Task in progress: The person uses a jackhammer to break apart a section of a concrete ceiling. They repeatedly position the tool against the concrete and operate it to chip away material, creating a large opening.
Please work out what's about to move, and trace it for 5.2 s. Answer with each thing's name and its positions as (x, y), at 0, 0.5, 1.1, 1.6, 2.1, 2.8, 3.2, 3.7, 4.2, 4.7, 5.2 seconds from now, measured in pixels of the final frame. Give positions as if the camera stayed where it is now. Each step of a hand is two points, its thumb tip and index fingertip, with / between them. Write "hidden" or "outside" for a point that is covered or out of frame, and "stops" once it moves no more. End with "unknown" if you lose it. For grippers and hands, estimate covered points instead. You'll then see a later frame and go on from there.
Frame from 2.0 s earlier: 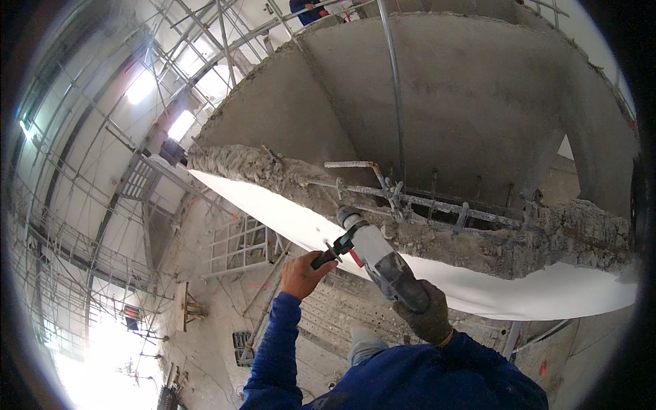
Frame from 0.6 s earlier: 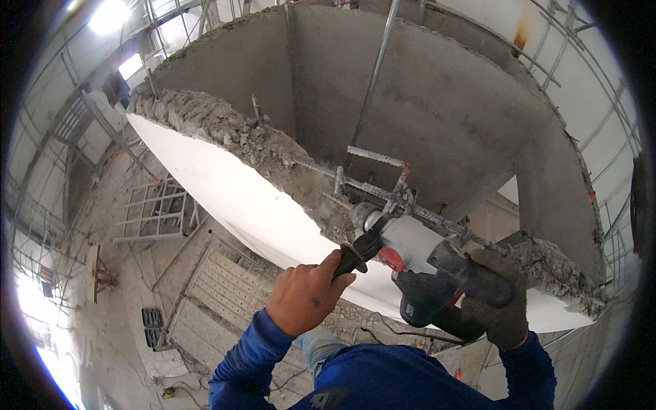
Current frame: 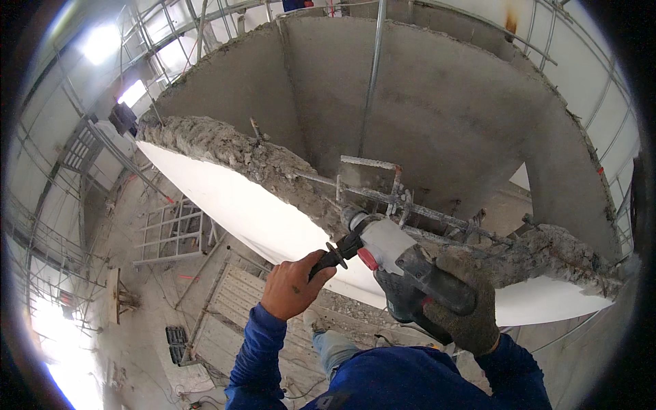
grey and black rotary hammer drill: (396, 250) (377, 254) (391, 284) (398, 292) (353, 323) (302, 320) (269, 336) (239, 303) (232, 293) (227, 286) (229, 287)
left hand: (331, 270)/(321, 255) (321, 261)/(303, 256) (333, 294)/(314, 288) (343, 311)/(325, 306) (302, 314)/(296, 314) (258, 299)/(259, 291) (234, 304)/(238, 299) (216, 269)/(217, 260) (220, 260)/(220, 248) (214, 255)/(213, 240) (218, 255)/(220, 243)
right hand: (422, 311)/(438, 263) (394, 310)/(415, 274) (405, 338)/(425, 307) (409, 345)/(428, 318) (331, 387)/(355, 366) (264, 371)/(298, 369) (228, 368)/(259, 375) (203, 328)/(230, 334) (201, 312)/(219, 316) (202, 305)/(218, 305) (207, 309)/(223, 307)

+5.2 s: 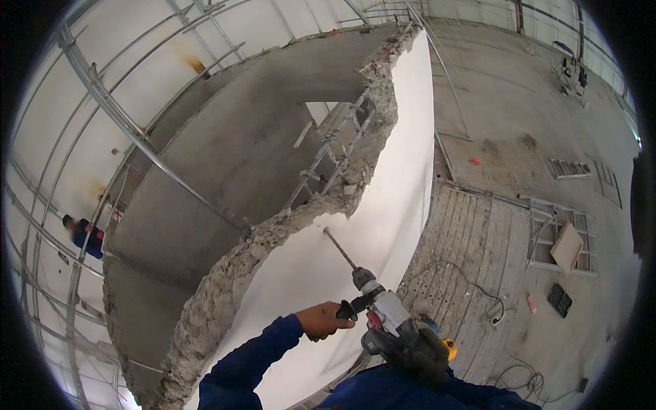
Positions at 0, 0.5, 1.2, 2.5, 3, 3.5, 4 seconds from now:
grey and black rotary hammer drill: (393, 313) (390, 311) (382, 282) (383, 330) (378, 330) (374, 317) (379, 301)
left hand: (355, 324)/(340, 325) (352, 317)/(338, 316) (342, 294)/(332, 291) (340, 348)/(330, 339) (337, 346)/(327, 339) (334, 332)/(323, 326) (338, 321)/(325, 317)
right hand: (421, 342)/(416, 326) (408, 347)/(410, 329) (411, 323)/(414, 303) (412, 364)/(410, 349) (411, 364)/(405, 349) (404, 350)/(400, 339) (420, 335)/(406, 323)

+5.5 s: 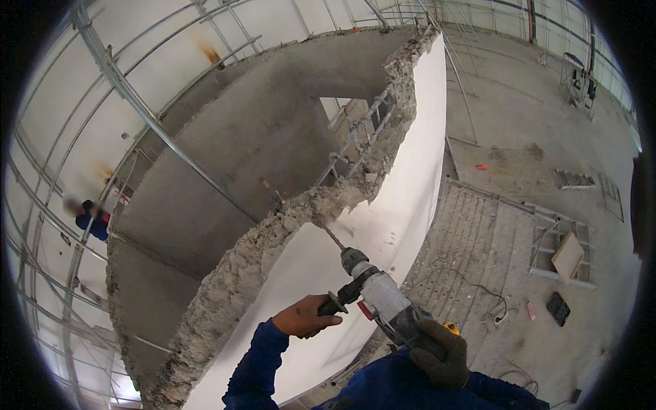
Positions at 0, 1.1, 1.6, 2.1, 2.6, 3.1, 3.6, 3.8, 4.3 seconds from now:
grey and black rotary hammer drill: (386, 300) (406, 299) (413, 294) (420, 257) (425, 237) (419, 252) (409, 255) (410, 259) (429, 256)
left hand: (342, 320)/(338, 314) (355, 321)/(351, 311) (369, 320)/(359, 311) (383, 301)/(371, 294) (379, 276)/(372, 275) (373, 285)/(368, 285) (365, 285)/(361, 285) (365, 287)/(360, 287) (385, 285)/(381, 284)
right hand: (412, 355)/(421, 325) (439, 378)/(446, 335) (455, 343)/(458, 314) (473, 298)/(469, 266) (472, 259)/(468, 232) (462, 286)/(456, 252) (449, 293)/(444, 262) (449, 297)/(444, 266) (467, 291)/(463, 266)

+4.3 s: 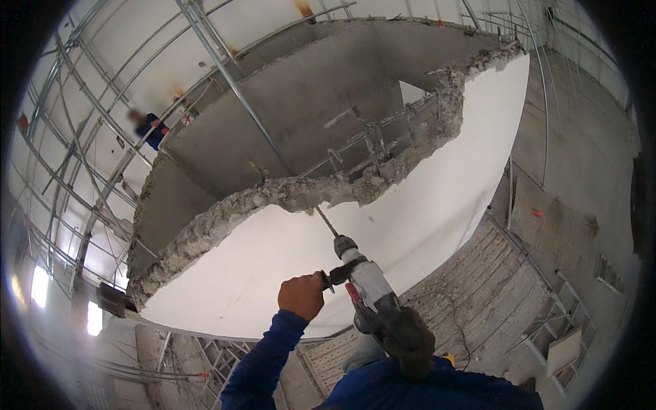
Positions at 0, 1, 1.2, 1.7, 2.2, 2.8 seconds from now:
grey and black rotary hammer drill: (370, 286) (372, 294) (371, 295) (371, 295) (372, 300) (371, 301)
left hand: (316, 287)/(316, 285) (321, 289)/(320, 287) (321, 288)/(319, 287) (321, 291)/(320, 288) (357, 354)/(354, 351) (368, 341)/(367, 339)
right hand: (384, 338)/(399, 314) (386, 341)/(398, 320) (385, 341)/(396, 319) (381, 343)/(387, 325) (383, 356)/(376, 350) (382, 344)/(380, 333)

